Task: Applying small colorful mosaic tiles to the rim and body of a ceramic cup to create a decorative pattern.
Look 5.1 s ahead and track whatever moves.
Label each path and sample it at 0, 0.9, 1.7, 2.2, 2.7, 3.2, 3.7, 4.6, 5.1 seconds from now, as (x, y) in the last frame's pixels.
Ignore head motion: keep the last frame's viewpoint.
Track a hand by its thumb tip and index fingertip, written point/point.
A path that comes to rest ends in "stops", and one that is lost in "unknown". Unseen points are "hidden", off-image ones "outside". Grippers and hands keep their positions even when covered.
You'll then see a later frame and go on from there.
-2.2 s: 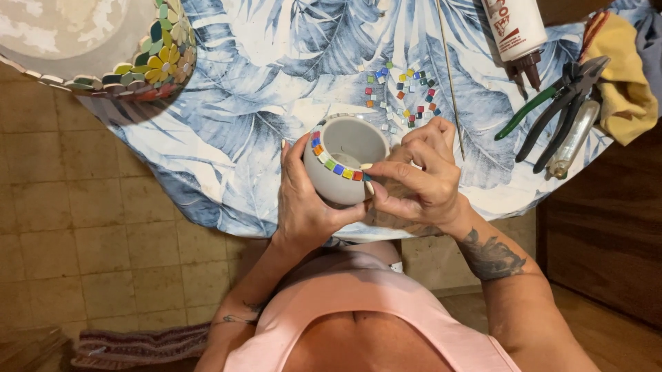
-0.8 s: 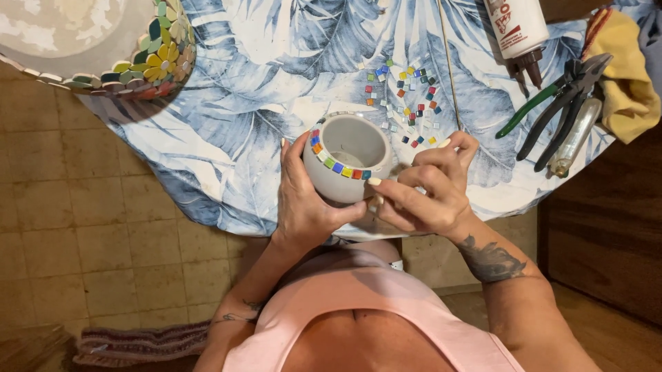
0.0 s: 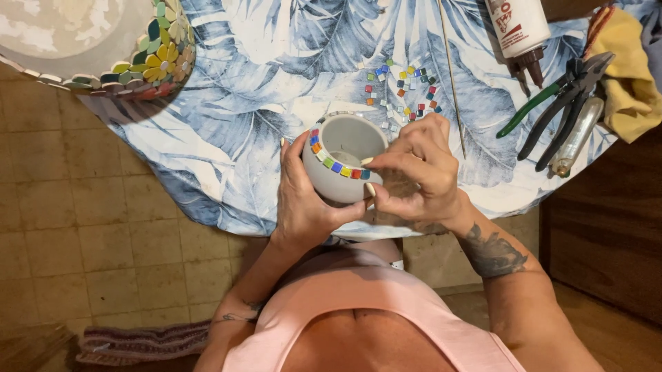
pale blue square mosaic tile: hidden hidden hidden hidden hidden hidden hidden (384, 179) (352, 169)
left hand: (368, 201)/(307, 131) (365, 207)/(306, 133) (366, 204)/(306, 131) (357, 208)/(307, 131) (371, 203)/(301, 128) (366, 197)/(301, 129) (366, 193)/(301, 125) (361, 194)/(295, 124) (362, 199)/(295, 125)
right hand: (368, 184)/(370, 166) (383, 189)/(379, 188) (383, 185)/(374, 186) (377, 195)/(399, 192) (363, 192)/(386, 202) (440, 161)/(446, 160) (460, 137)/(463, 132) (388, 180)/(398, 176) (356, 170)/(363, 162)

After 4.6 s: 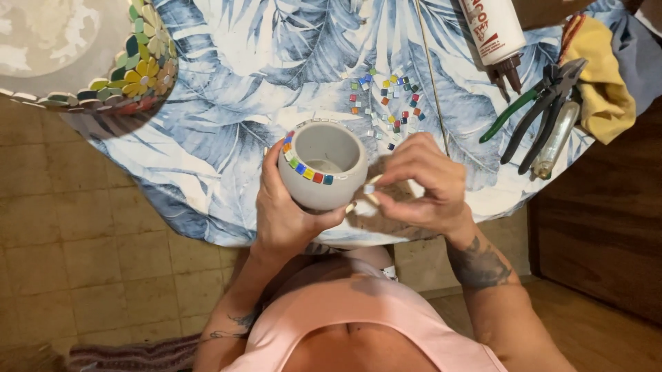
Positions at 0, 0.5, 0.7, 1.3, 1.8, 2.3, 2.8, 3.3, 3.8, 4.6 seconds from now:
pale blue square mosaic tile: (369, 189) (336, 181) (336, 182) stops
right hand: (372, 191)/(382, 186) (340, 182)/(346, 175) (341, 181)/(345, 176) (339, 182)/(344, 181) (338, 183)/(353, 185) (338, 182)/(354, 186) (377, 191)/(369, 185) (358, 203)/(348, 197) (357, 199)/(346, 196) (339, 188)/(339, 179)

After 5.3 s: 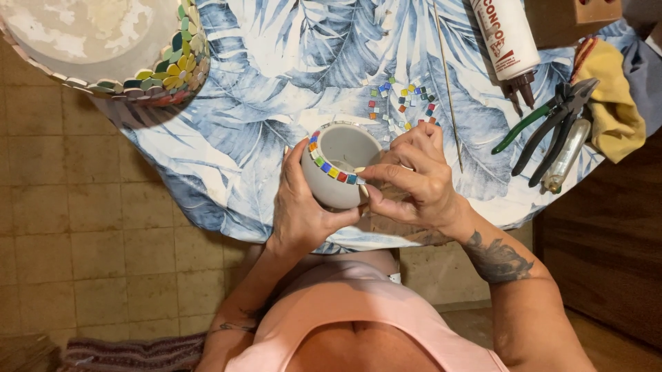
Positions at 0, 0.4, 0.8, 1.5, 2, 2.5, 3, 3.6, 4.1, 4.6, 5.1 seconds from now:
gray ceramic cup with mosaic rim: (342, 165) (344, 165) (345, 164) (344, 167) (346, 167) (346, 167) (349, 168) (352, 170) (344, 175) (343, 182) (345, 172)
pale blue square mosaic tile: (360, 181) (361, 180) (361, 180) (359, 186) (359, 187) (361, 188) (372, 189) (376, 191) (356, 206) (353, 217) (357, 198)
left hand: (362, 210)/(305, 137) (363, 209)/(306, 137) (364, 212)/(305, 138) (363, 212)/(306, 137) (367, 212)/(309, 136) (362, 210)/(307, 141) (369, 205)/(310, 147) (371, 205)/(312, 147) (360, 216)/(306, 151) (361, 227)/(304, 160) (359, 219)/(303, 146)
right hand: (363, 182)/(362, 175) (377, 192)/(372, 192) (376, 185)/(372, 189) (390, 195)/(393, 180) (373, 213)/(385, 205) (365, 194)/(382, 193) (371, 197)/(390, 190) (371, 200)/(392, 191) (354, 217)/(374, 207) (350, 229)/(369, 217) (354, 216)/(376, 204)

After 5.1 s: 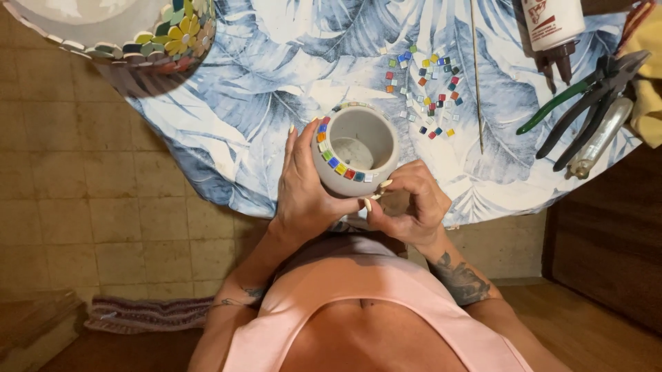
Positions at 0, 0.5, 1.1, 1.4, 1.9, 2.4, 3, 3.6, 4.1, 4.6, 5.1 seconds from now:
gray ceramic cup with mosaic rim: (356, 150) (356, 138) (354, 137) (357, 137) (356, 139) (357, 139) (356, 140) (352, 166) (353, 149) (355, 138) (370, 141)
pale blue square mosaic tile: (368, 178) (377, 160) (376, 158) (377, 158) (378, 159) (377, 160) (377, 160) (361, 204) (364, 172) (357, 154) (368, 152)
left hand: (369, 199)/(313, 121) (379, 201)/(320, 112) (367, 174)/(317, 108) (371, 173)/(316, 110) (368, 175)/(318, 109) (370, 173)/(317, 109) (367, 172)/(317, 110) (376, 213)/(312, 143) (368, 200)/(309, 122) (379, 181)/(311, 105) (384, 186)/(323, 117)
right hand: (363, 198)/(387, 186) (344, 184)/(383, 147) (336, 175)/(377, 150) (339, 174)/(378, 151) (339, 174)/(377, 151) (337, 176)/(379, 151) (339, 179)/(378, 152) (352, 212)/(421, 140) (354, 195)/(423, 122) (357, 196)/(403, 131) (387, 196)/(419, 142)

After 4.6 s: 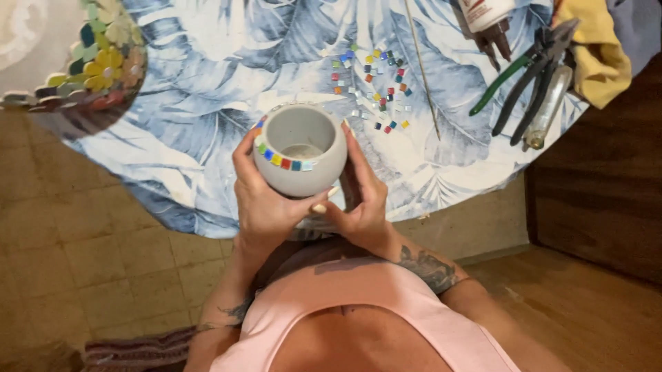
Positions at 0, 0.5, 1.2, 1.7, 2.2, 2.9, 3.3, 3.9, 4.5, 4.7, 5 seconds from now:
gray ceramic cup with mosaic rim: (300, 150) (316, 151) (308, 151) stops
white glue bottle with brown nozzle: (486, 12) (486, 12) (486, 12) (486, 12) (486, 12) (573, 53) (514, 189) (501, 193) (506, 186) (515, 177) (517, 172)
left hand: (333, 189)/(251, 123) (341, 193)/(266, 133) (337, 197)/(260, 136) (341, 197)/(258, 138) (341, 200)/(260, 141) stops
right hand: (310, 209)/(348, 135) (339, 205)/(365, 144) (356, 182)/(367, 140) (378, 117)/(393, 109) (383, 122)/(394, 114) (504, 119)/(545, 48) (416, 206)/(460, 137) (399, 208)/(443, 139) (413, 195)/(455, 139) (421, 191)/(464, 130) (423, 186)/(465, 127)

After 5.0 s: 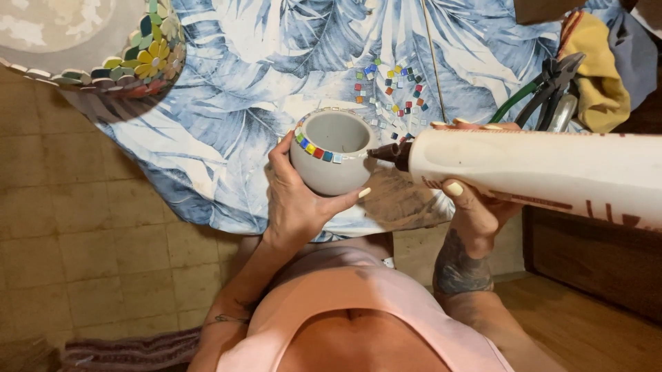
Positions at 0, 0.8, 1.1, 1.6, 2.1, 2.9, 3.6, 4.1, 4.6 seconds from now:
white glue bottle with brown nozzle: (540, 173) (490, 46) (491, 54) stops
left hand: (363, 194)/(289, 137) (360, 195)/(294, 136) (362, 191)/(296, 132) (360, 194)/(292, 134) (361, 196)/(294, 133) (362, 192)/(295, 130) (366, 189)/(300, 128) (365, 189)/(295, 129) (362, 194)/(293, 133)
right hand: (451, 182)/(493, 130) (474, 77)/(521, 50) (416, 140)/(428, 137) (400, 139)/(406, 135) (400, 142)/(403, 136) (445, 108)/(443, 102) (428, 117)/(435, 111) (418, 112)/(426, 105) (374, 71)/(375, 59)

